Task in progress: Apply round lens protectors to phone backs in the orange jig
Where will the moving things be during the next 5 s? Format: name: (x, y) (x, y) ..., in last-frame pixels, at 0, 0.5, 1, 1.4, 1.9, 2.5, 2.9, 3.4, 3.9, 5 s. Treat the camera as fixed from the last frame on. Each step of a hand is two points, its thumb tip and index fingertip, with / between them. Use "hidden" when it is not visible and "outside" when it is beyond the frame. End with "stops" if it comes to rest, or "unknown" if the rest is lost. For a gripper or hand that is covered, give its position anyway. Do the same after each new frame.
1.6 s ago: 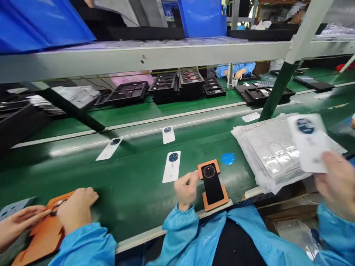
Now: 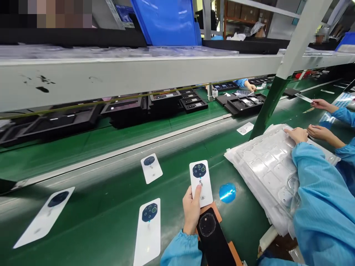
white phone back panel: (201, 183) (192, 182) (184, 187) (182, 176) (181, 183) (199, 182) (210, 182) (213, 185) (212, 186) (218, 187)
round lens protector: hidden (284, 138) (214, 217) (210, 221) (211, 225) (211, 225) (211, 225) (211, 225) (211, 225) hidden
left hand: (201, 185)/(202, 186) (200, 185)/(196, 183) (167, 181)/(175, 182) (167, 178)/(171, 174) (190, 186)/(188, 182) (208, 184)/(207, 187) (211, 187)/(215, 183) (212, 191)/(215, 181) (212, 192)/(215, 182) (219, 197)/(220, 181)
right hand: (283, 126)/(293, 130) (284, 136)/(284, 136) (220, 223)/(216, 218) (218, 230)/(207, 231) (211, 218)/(211, 220) (212, 189)/(212, 187) (216, 184)/(216, 186) (218, 184)/(217, 185) stops

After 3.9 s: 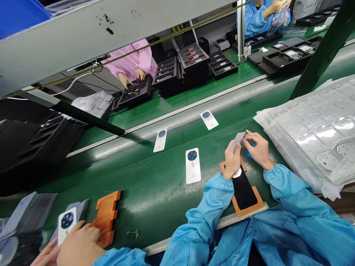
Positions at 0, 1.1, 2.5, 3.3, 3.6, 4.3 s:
white phone back panel: (238, 140) (244, 142) (236, 174) (240, 176) (243, 181) (242, 175)
left hand: (238, 144)/(241, 139) (244, 148)/(246, 138) (233, 184)/(239, 172) (232, 183)/(235, 172) (231, 187)/(235, 172) (235, 196)/(233, 176)
right hand: (245, 140)/(244, 142) (246, 140)/(246, 142) (255, 174)/(245, 170) (248, 176)/(238, 172) (249, 181)/(237, 171) (255, 183)/(242, 181)

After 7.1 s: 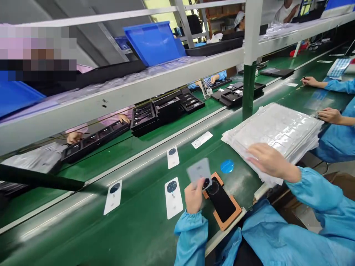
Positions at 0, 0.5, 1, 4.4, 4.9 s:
white phone back panel: (199, 174) (193, 174) (192, 174) hidden (193, 171)
clear plastic tray: (275, 134) (275, 134) (273, 136) (337, 207) hidden
left hand: (201, 177)/(202, 178) (194, 174)/(193, 172) (193, 175)/(194, 173) unknown
right hand: (249, 159)/(248, 157) (271, 175)/(273, 169) (258, 163)/(262, 161) (334, 181)/(332, 181) (268, 161)/(267, 155)

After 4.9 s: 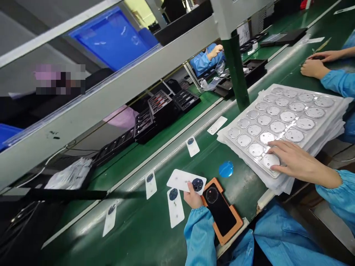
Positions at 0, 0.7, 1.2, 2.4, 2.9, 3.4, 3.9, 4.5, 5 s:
white phone back panel: (186, 182) (187, 164) (189, 164) (205, 166) (208, 166) (175, 193) (223, 204) (225, 201) (226, 201)
round lens protector: (271, 161) (207, 192) (209, 194) (211, 193) (211, 193) (211, 193) hidden hidden hidden
left hand: (189, 180)/(190, 179) (182, 168)/(190, 166) (185, 167)/(190, 166) (197, 172)/(202, 163) (201, 171)/(204, 162) (172, 199)/(175, 188) (215, 208)/(218, 197) (216, 206)/(218, 196) (216, 212)/(218, 196)
right hand: (271, 164)/(268, 156) (215, 196)/(205, 196) (215, 198)/(207, 199) (203, 166)/(203, 167) (206, 165)/(206, 166) (231, 167)/(235, 170) (225, 199)/(216, 198) (226, 195)/(217, 191) (228, 197)/(215, 192)

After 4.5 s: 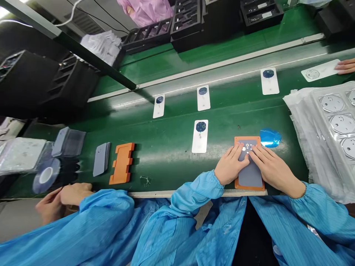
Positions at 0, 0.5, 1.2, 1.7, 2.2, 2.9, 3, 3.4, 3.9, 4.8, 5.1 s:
white phone back panel: (249, 164) (249, 164) (282, 138) (254, 75) (257, 85) stops
white phone back panel: (270, 81) (270, 81) (270, 81) (270, 81) (250, 94) (233, 105) (224, 104) (215, 111) (225, 111) (252, 113) (253, 112)
round lens protector: hidden hidden hidden hidden hidden hidden hidden (334, 105) (243, 150) (248, 151) (248, 151)
left hand: (241, 164)/(247, 157) (238, 168)/(247, 158) (250, 149)/(248, 146) (229, 103)/(226, 101) (233, 108)/(233, 114) (241, 112)/(242, 112) (234, 109)/(237, 110) (232, 111)/(229, 109) unknown
right hand: (260, 163)/(250, 154) (259, 166)/(249, 153) (284, 147)/(279, 136) (239, 87)/(242, 91) unknown

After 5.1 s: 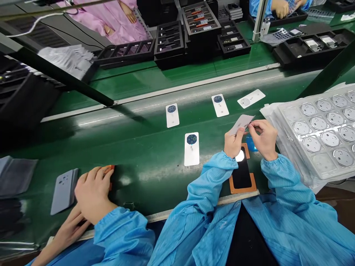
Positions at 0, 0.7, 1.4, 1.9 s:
white phone back panel: (241, 125) (241, 125) (246, 125) (221, 133)
left hand: (243, 127)/(247, 123) (241, 128)/(246, 122) (247, 132)/(250, 123) (217, 134)/(220, 130)
right hand: (251, 126)/(249, 128) (250, 125)/(248, 127) (251, 125)/(249, 126) (264, 144)/(266, 147)

